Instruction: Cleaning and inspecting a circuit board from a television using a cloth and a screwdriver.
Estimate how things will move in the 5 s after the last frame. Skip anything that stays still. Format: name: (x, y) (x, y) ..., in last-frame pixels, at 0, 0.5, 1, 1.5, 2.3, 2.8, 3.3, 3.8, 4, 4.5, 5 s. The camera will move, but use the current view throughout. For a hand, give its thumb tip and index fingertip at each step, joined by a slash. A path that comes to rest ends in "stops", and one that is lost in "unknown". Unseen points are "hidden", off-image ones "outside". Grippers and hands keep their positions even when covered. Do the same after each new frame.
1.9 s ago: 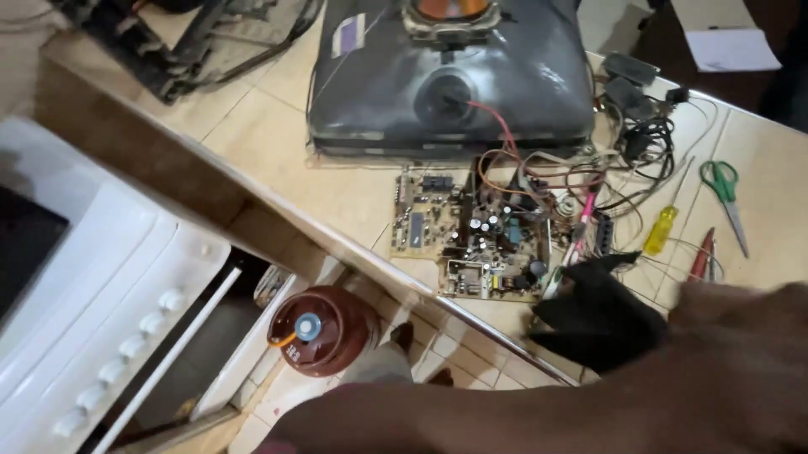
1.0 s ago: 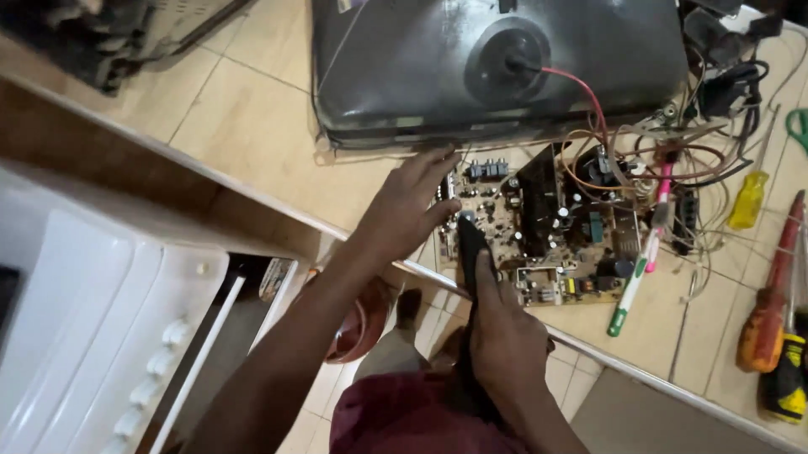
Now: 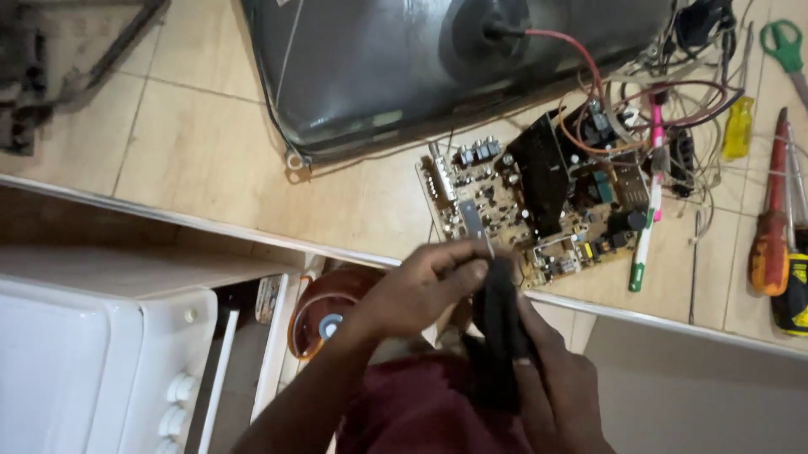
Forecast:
black cloth: (500, 325) (506, 337) (507, 309) (493, 287) (474, 276) (460, 264) (469, 264) (462, 243) (458, 246) stops
left hand: (485, 264)/(499, 247) (476, 251)/(484, 258) (506, 279)/(517, 269) (494, 274)/(486, 261) (451, 187)/(436, 139) stops
right hand: (521, 356)/(524, 296) (539, 364)/(523, 304) (528, 340)/(518, 293) (508, 300)/(506, 253) (461, 320)/(490, 249) (482, 308)/(479, 241) (488, 310)/(489, 248) (476, 298)/(481, 233) (474, 293)/(475, 232) (467, 297)/(476, 233) (481, 289)/(478, 231)

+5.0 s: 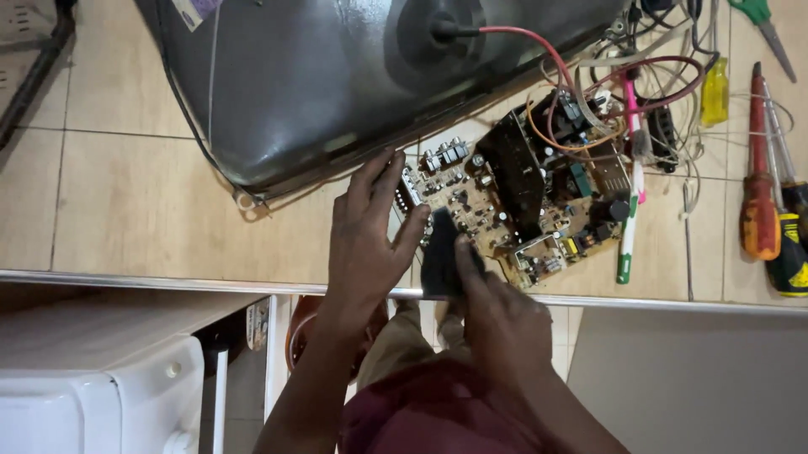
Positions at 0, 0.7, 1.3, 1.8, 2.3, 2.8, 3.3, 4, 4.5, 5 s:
black cloth: (441, 262) (449, 285) (441, 253) (408, 233) (429, 280) (443, 309) (650, 344) (536, 259) (513, 255) (513, 286)
television circuit board: (513, 197) (512, 196) (511, 191) (510, 197) (507, 194) (507, 205) (551, 216) (564, 220) (556, 212) (563, 220)
left hand: (423, 206)/(400, 153) (422, 208)/(399, 155) (412, 229)/(383, 150) (397, 230)/(383, 151) (409, 233)/(382, 152) (422, 230)/(385, 159) (491, 297)/(449, 224) (508, 270)/(484, 208) (503, 272)/(479, 211) (506, 276)/(478, 206)
right hand: (473, 299)/(461, 241) (462, 337)/(469, 266) (472, 284)/(463, 221) (443, 278)/(424, 218) (440, 315)/(444, 242) (478, 340)/(466, 276) (702, 356)/(715, 289) (561, 269)/(540, 214) (549, 284)/(532, 222) (508, 326)/(527, 246)

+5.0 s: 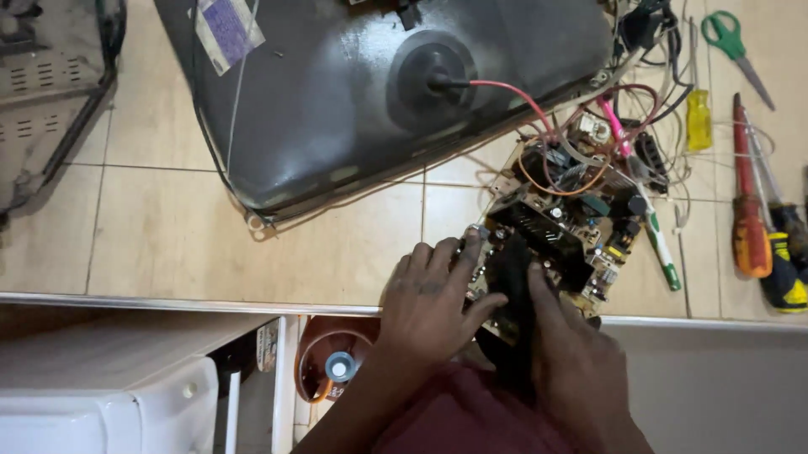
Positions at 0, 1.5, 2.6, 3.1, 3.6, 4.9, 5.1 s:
black cloth: (511, 303) (523, 327) (553, 368) (652, 434) (711, 393) outside (532, 453)
left hand: (503, 294)/(474, 228) (521, 308)/(494, 278) (461, 298)/(476, 309) (632, 408)/(621, 391) (711, 347)/(705, 340) outside outside
right hand: (508, 342)/(523, 264) (551, 365)/(551, 287) (705, 440)/(558, 366) (684, 404)/(626, 383) outside/(769, 340) (568, 426)/(544, 393) (502, 380)/(494, 377)

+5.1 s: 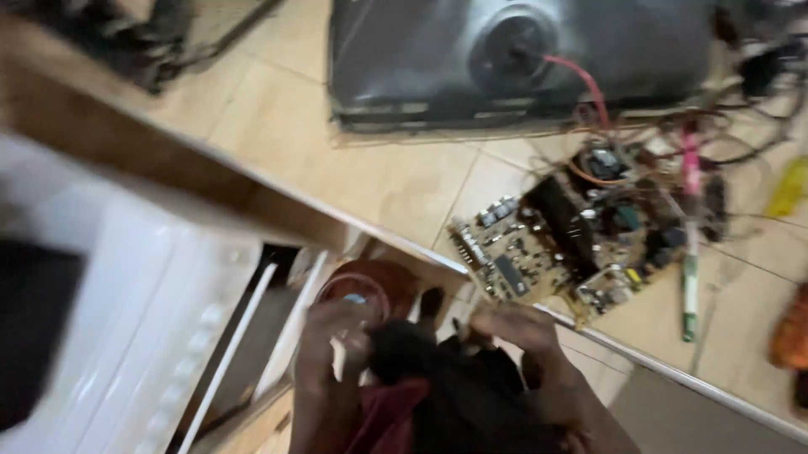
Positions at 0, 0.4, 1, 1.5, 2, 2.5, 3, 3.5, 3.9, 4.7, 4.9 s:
black cloth: (454, 385) (484, 338) (461, 229) (481, 252) (474, 235) (505, 253) (467, 240) (478, 209) (470, 210) (508, 255) (524, 270)
television circuit board: (566, 240) (566, 240) (558, 231) (559, 233) (566, 236) (564, 231) (545, 217) (567, 213) (552, 211) (566, 229) (568, 234)
left hand: (374, 363)/(358, 325) (401, 286)/(409, 260) (444, 260)/(462, 197) (461, 263)/(468, 195) (460, 263)/(471, 196) (466, 271)/(449, 189) (426, 221)/(426, 202) (445, 243)/(439, 210) (435, 234)/(434, 209) (465, 263)/(441, 214) (475, 277)/(445, 220)
right hand: (459, 329)/(455, 330) (487, 332)/(524, 292) (462, 235)/(484, 202) (477, 249)/(490, 207) (471, 275)/(485, 205) (508, 249)/(512, 202) (473, 226)/(455, 186) (487, 183)/(478, 128) (470, 203)/(459, 137) (521, 253)/(514, 186) (522, 264)/(535, 212)

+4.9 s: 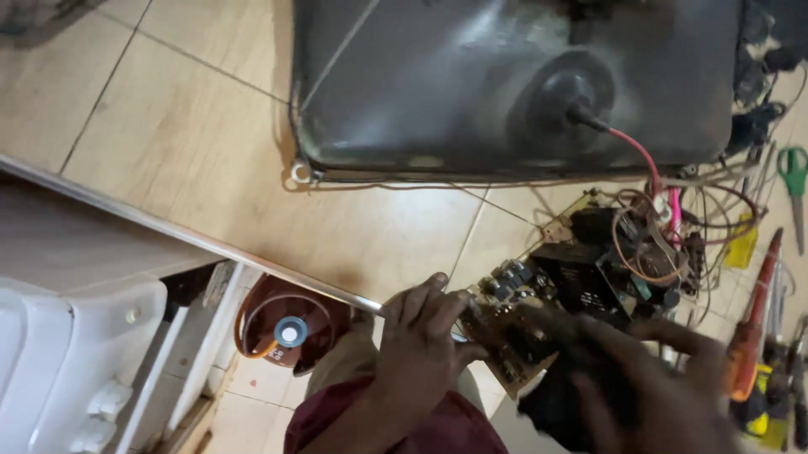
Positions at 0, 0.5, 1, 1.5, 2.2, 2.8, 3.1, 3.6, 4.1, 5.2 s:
black cloth: (574, 385) (512, 328) (523, 343) (528, 364) (527, 365) (551, 396) (551, 402) outside (567, 433) (543, 428)
television circuit board: (571, 290) (606, 296) (608, 307) (616, 316) (619, 327) (620, 329) (620, 329) (624, 330) (623, 333) (620, 345)
left hand: (488, 354)/(464, 299) (493, 346)/(459, 295) (486, 354)/(439, 286) (500, 365)/(442, 285) (501, 371)/(441, 284) (493, 367)/(438, 281) (498, 366)/(435, 280) (495, 364)/(434, 281) (478, 361)/(427, 278) (488, 367)/(455, 296)
right hand: (569, 374)/(582, 309) (528, 365)/(538, 352) (517, 372)/(514, 337) (518, 395)/(528, 344) (512, 398)/(519, 350) (527, 415)/(530, 353) (532, 424)/(534, 361) outside/(557, 402) (537, 437)/(572, 378) outside/(522, 406)

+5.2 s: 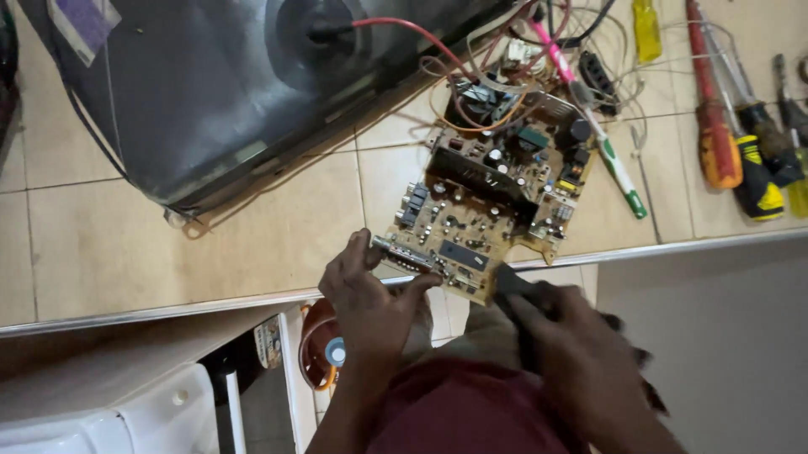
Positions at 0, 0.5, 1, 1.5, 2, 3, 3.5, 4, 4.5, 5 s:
black cloth: (528, 309) (509, 265) (499, 284) (479, 294) (484, 287) (565, 222) (723, 277) (726, 188) (615, 152) (671, 143)
television circuit board: (486, 192) (496, 193) (502, 194) (506, 193) (501, 186) (504, 191) (569, 172) (570, 136) (559, 150) (552, 156)
left hand: (440, 282)/(362, 237) (446, 282)/(368, 236) (449, 285)/(369, 237) (448, 280)/(372, 236) (449, 280)/(370, 237) (449, 281)/(366, 232) (373, 264)/(341, 225) (582, 147)/(418, 110) (550, 156)/(441, 116) (548, 165)/(450, 120)
right hand: (512, 362)/(499, 299) (513, 297)/(501, 240) (490, 282)/(496, 240) (454, 261)/(478, 237) (477, 262)/(477, 233) (547, 203)/(545, 161) (730, 223)/(683, 177) (714, 160)/(691, 107) (606, 173)/(554, 126) (612, 169)/(554, 122)

